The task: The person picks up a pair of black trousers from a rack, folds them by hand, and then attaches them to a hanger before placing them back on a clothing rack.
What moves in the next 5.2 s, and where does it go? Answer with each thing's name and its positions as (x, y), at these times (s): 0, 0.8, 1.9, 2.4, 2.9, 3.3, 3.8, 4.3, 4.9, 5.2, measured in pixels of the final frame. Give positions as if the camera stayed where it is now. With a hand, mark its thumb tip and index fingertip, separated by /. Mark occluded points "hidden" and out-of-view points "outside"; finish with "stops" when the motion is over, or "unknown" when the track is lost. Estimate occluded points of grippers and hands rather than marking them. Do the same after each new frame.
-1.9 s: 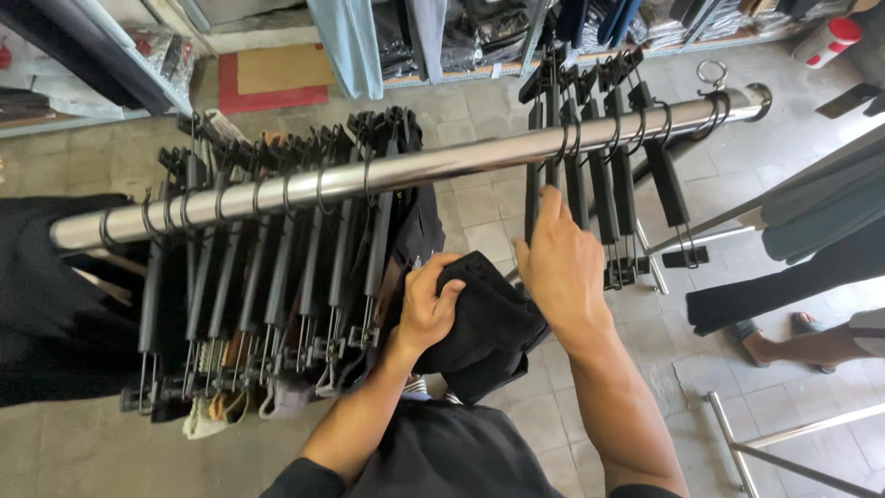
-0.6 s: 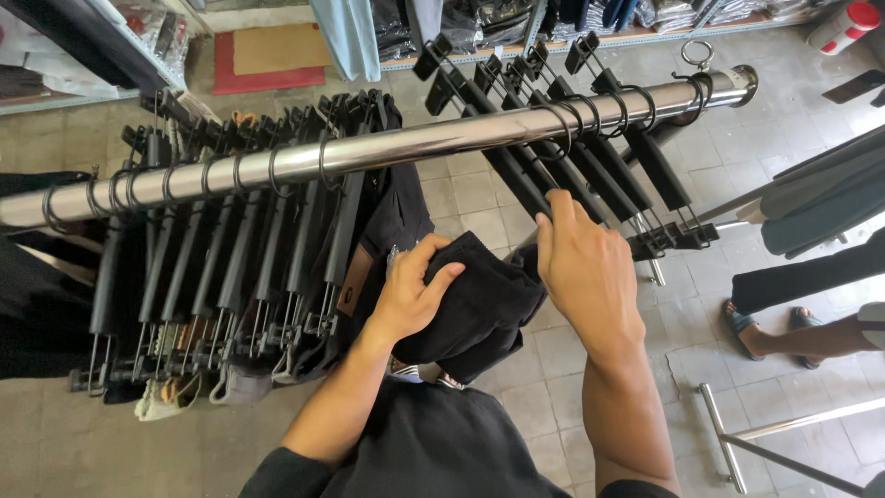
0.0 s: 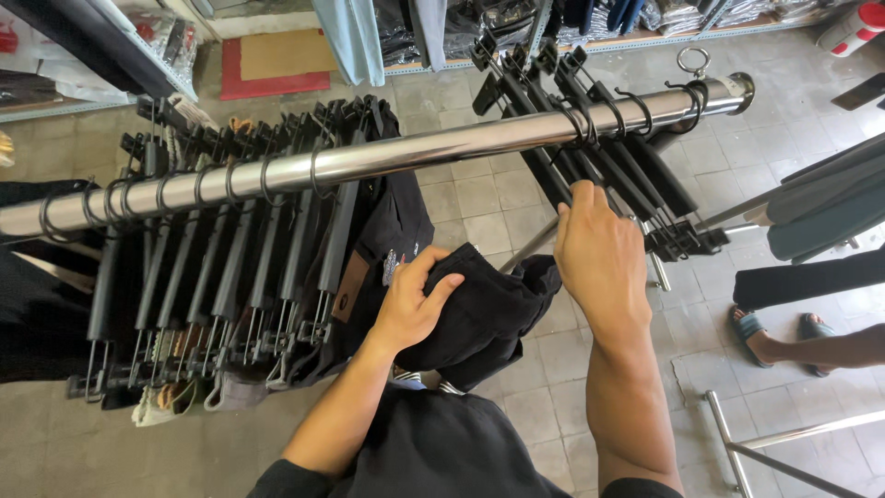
black trousers: (484, 318) (481, 283) (434, 360) (419, 337) (411, 350) (417, 369) (375, 371) (405, 349) (420, 389) (403, 396)
black clip hanger: (542, 163) (513, 182) (510, 333) (442, 332) (451, 346) (421, 372) (405, 378) (457, 346) (466, 350) (451, 351)
left hand: (460, 267)/(461, 267) (455, 234)/(462, 233) (408, 323)/(410, 305) (430, 342)/(417, 332) (414, 361)/(407, 346) (400, 397)/(395, 383) (382, 403)/(375, 381) (410, 382)/(402, 367) (376, 391)/(364, 379) (332, 405)/(319, 395)
right hand: (569, 208)/(576, 197) (555, 228)/(564, 216) (558, 354)/(564, 344) (422, 338)/(423, 306) (457, 358)/(467, 329) (415, 395)/(421, 365) (403, 395)/(397, 358) (434, 403)/(435, 316) (461, 363)/(446, 307) (502, 336)/(498, 326)

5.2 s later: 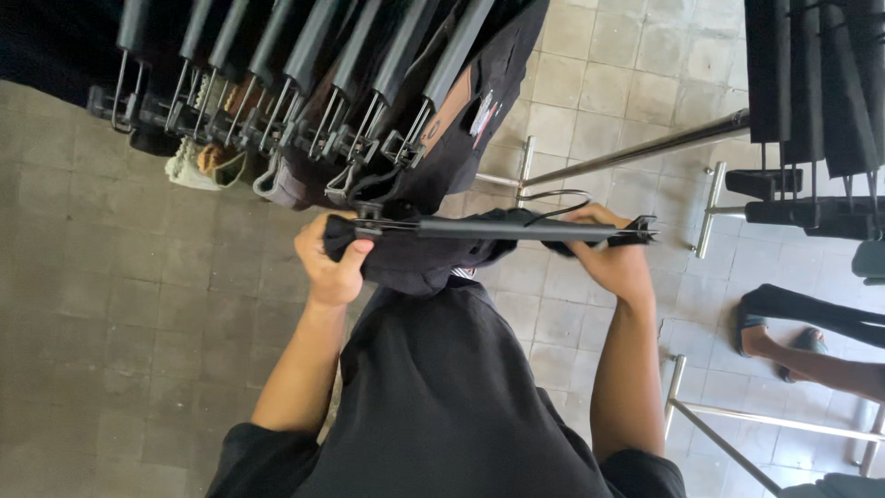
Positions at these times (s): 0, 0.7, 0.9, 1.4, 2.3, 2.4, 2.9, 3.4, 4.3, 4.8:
black trousers: (442, 256) (420, 265) (409, 264) (419, 267) (407, 255) (403, 256) (467, 286) (515, 266) (494, 266) (519, 309)
black clip hanger: (512, 231) (472, 243) (466, 243) (446, 242) (407, 255) (403, 253) (427, 259) (438, 262) (487, 262) (556, 323)
left hand: (373, 237)/(359, 222) (316, 238)/(318, 247) (312, 238)/(314, 247) (315, 236)/(318, 250) (519, 321)/(522, 272) (529, 332)/(533, 281) (523, 317)/(527, 273) (537, 323)/(540, 280) (378, 252)/(382, 246) (452, 264)/(436, 232)
right hand: (561, 236)/(563, 224) (560, 260)/(570, 234) (554, 245)/(570, 247) (621, 293)/(603, 259) (508, 312)/(551, 288) (511, 319)/(551, 293) (557, 314)/(573, 310) (564, 306)/(575, 309) (699, 308)/(707, 295) (619, 398)/(621, 330)

